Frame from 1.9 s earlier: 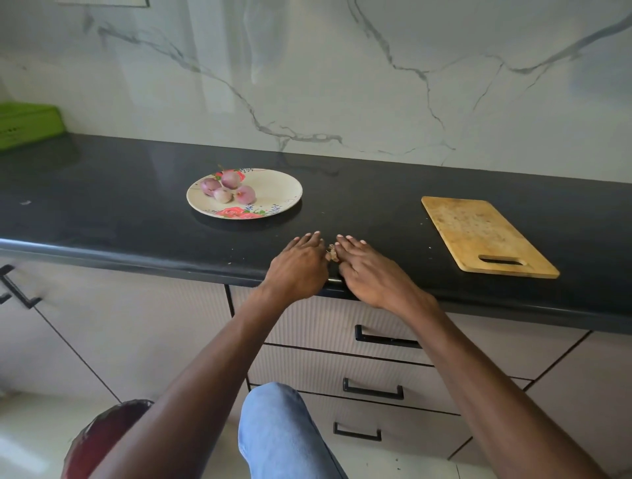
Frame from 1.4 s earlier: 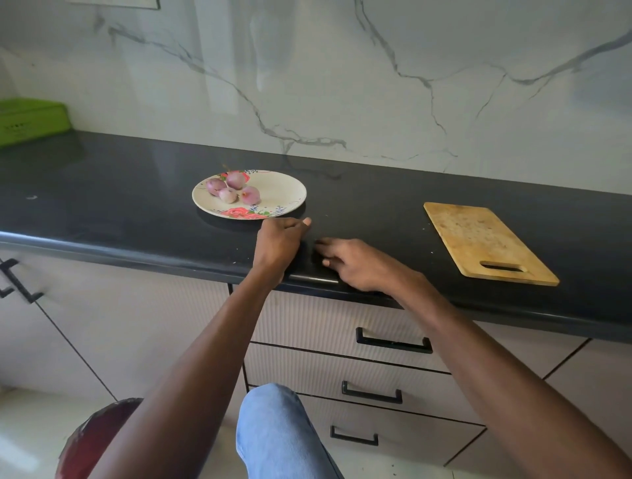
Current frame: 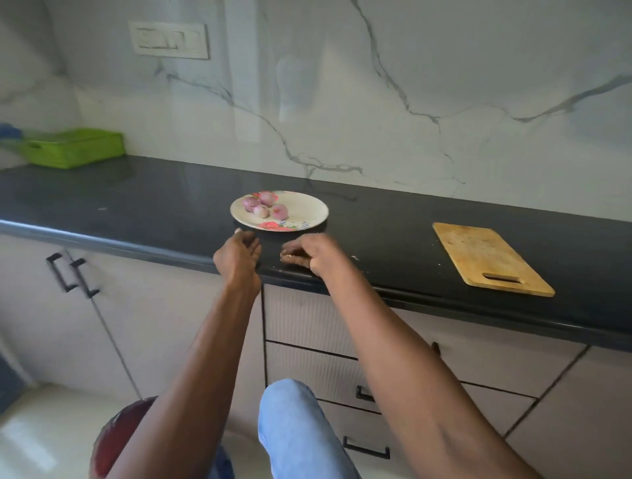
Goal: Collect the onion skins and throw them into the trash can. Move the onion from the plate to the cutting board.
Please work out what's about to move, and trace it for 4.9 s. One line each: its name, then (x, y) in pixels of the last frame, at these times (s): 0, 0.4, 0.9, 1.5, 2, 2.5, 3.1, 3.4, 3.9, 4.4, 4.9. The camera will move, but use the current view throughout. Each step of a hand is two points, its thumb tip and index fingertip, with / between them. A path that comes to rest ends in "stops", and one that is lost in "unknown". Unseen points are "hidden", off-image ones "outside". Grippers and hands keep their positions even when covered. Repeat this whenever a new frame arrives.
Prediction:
onion skins: (283, 254) (158, 253) (108, 382) (131, 434) (132, 431) hidden hidden hidden hidden hidden hidden
wooden cutting board: (488, 258) (488, 258) (488, 258) (488, 258) (488, 258) (488, 258) (488, 258) (488, 258) (486, 255) (483, 253) (437, 222)
left hand: (245, 233)/(251, 233) (134, 259)/(147, 259) (84, 400)/(88, 393) (126, 445)/(125, 436) (139, 433)/(118, 438) (130, 399)/(134, 397) (234, 261)/(235, 246) (383, 218)/(385, 205) (455, 229)/(445, 227) (436, 226)/(427, 225) (375, 211)/(379, 217)
right hand: (284, 252)/(284, 248) (160, 254)/(157, 251) (118, 384)/(113, 379) (148, 433)/(140, 435) (143, 427)/(144, 427) (141, 386)/(137, 392) (273, 258)/(263, 252) (414, 227)/(405, 219) (526, 267)/(527, 274) (515, 274)/(540, 276) (484, 231)/(489, 245)

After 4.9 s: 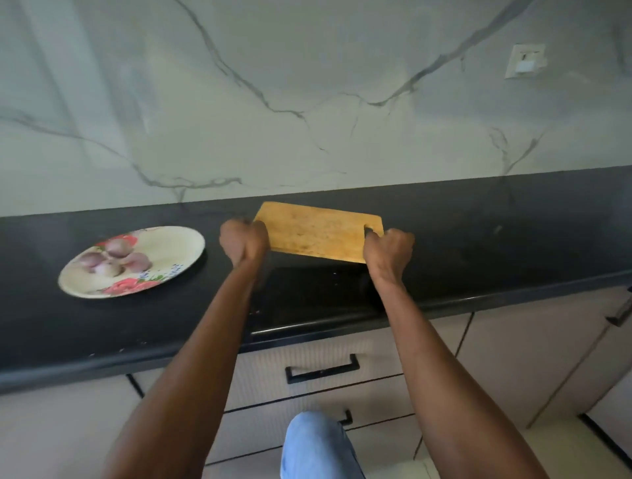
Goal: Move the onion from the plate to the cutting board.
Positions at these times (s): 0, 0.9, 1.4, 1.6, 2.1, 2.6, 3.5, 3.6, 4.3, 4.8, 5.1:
wooden cutting board: (318, 232) (264, 274) stops
small pale onion: (109, 268) (109, 268) (109, 268) (109, 268) (107, 269) (102, 254) (251, 251) (252, 252) (256, 255) stops
pink peeled onion: (136, 262) (136, 262) (136, 262) (136, 262) (135, 263) (158, 243) (277, 247) stops
left hand: (253, 234)/(259, 238) (198, 285)/(210, 273) (195, 273)/(197, 268) (130, 268)/(143, 266) (109, 272)/(98, 258) (107, 260)/(95, 252) (252, 260)/(258, 242) (252, 257)/(255, 239) (255, 264)/(251, 235) (259, 267)/(256, 241) (259, 257)/(252, 232)
right hand: (366, 228)/(374, 240) (320, 258)/(332, 262) (318, 253)/(327, 248) (255, 247)/(250, 240) (129, 261)/(124, 248) (153, 258)/(152, 237) (271, 256)/(271, 232) (268, 254)/(274, 229) (266, 256)/(271, 230) (287, 239)/(286, 242) (279, 237)/(276, 233)

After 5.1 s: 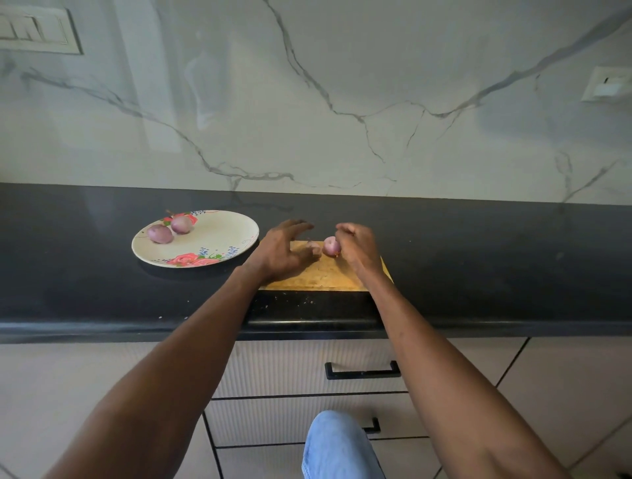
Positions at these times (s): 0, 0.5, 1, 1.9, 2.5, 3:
purple peeled onion: (160, 233) (160, 233) (160, 232) (247, 236) (310, 258) (307, 257)
pink peeled onion: (182, 224) (182, 224) (180, 227) (279, 233) (337, 258) (336, 259)
left hand: (318, 250)/(312, 224) (180, 223)/(169, 210) (161, 240)/(163, 234) (255, 239)/(242, 223) (319, 257)/(304, 250) (314, 264)/(301, 241)
right hand: (338, 233)/(333, 229) (231, 228)/(228, 214) (184, 233)/(171, 218) (271, 234)/(272, 220) (326, 261)/(335, 250) (336, 257)/(341, 252)

